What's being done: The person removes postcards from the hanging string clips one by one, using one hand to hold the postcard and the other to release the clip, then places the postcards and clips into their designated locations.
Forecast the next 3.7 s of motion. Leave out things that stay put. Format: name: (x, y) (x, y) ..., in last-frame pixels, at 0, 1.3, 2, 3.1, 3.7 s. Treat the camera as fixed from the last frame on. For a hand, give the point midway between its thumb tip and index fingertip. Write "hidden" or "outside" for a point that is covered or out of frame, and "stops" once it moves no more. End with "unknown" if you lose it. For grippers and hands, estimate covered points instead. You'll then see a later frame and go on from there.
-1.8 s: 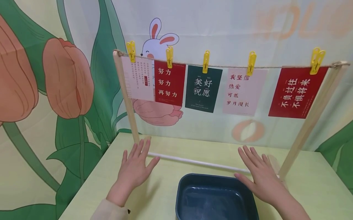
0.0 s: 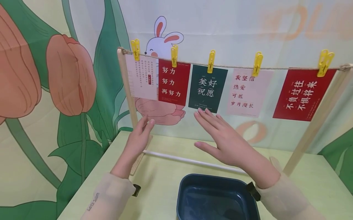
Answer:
left hand: (149, 116) (143, 101) stops
right hand: (190, 128) (155, 95) (135, 73) (131, 54) (133, 51)

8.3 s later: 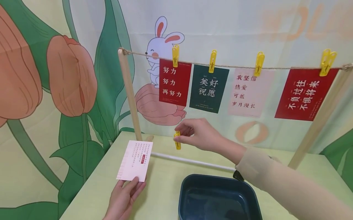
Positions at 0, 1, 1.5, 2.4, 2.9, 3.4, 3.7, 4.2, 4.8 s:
pale pink postcard with small text: (135, 161) (147, 187) (149, 193) (150, 195) stops
yellow clothespin: (178, 140) (198, 190) (199, 198) (195, 201) stops
left hand: (136, 167) (144, 189) (145, 196) (146, 204) (144, 207) (147, 204) (151, 193) (158, 160) (163, 127)
right hand: (172, 134) (189, 178) (190, 185) (190, 188) (190, 193) (189, 192) (190, 187) (188, 172) (186, 150)

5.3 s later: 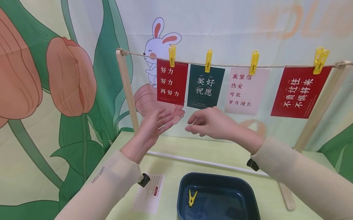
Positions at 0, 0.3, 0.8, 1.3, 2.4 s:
left hand: (164, 108) (164, 101) stops
right hand: (183, 127) (181, 113) (176, 87) (169, 67) (162, 55)

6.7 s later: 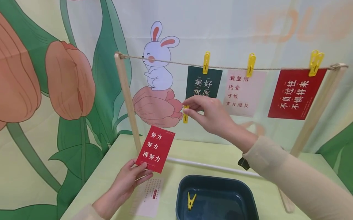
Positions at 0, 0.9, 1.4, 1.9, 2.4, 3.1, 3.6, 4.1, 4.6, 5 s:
red postcard with three white text lines: (156, 149) (152, 169) (150, 180) (147, 186) (144, 192) (146, 193) (145, 192) (146, 193) (148, 194) (148, 195)
yellow clothespin: (186, 114) (194, 138) (201, 159) (208, 178) (210, 197) (207, 201) (205, 201) (201, 200) stops
left hand: (145, 155) (143, 171) (143, 180) (139, 187) (135, 192) (136, 194) (133, 194) (131, 194) (130, 192) (136, 183)
right hand: (179, 110) (186, 133) (191, 152) (196, 168) (198, 184) (197, 186) (197, 189) (194, 192) stops

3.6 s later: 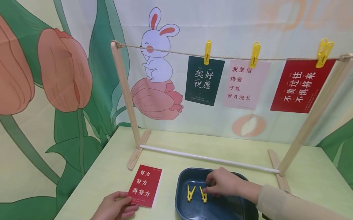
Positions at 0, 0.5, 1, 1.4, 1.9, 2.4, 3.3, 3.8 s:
left hand: (133, 187) (130, 187) (130, 185) (135, 176) (145, 163) (160, 144) (178, 104) (181, 94)
right hand: (197, 182) (193, 185) (192, 187) (191, 185) (194, 176) (198, 153) (201, 96) (202, 69)

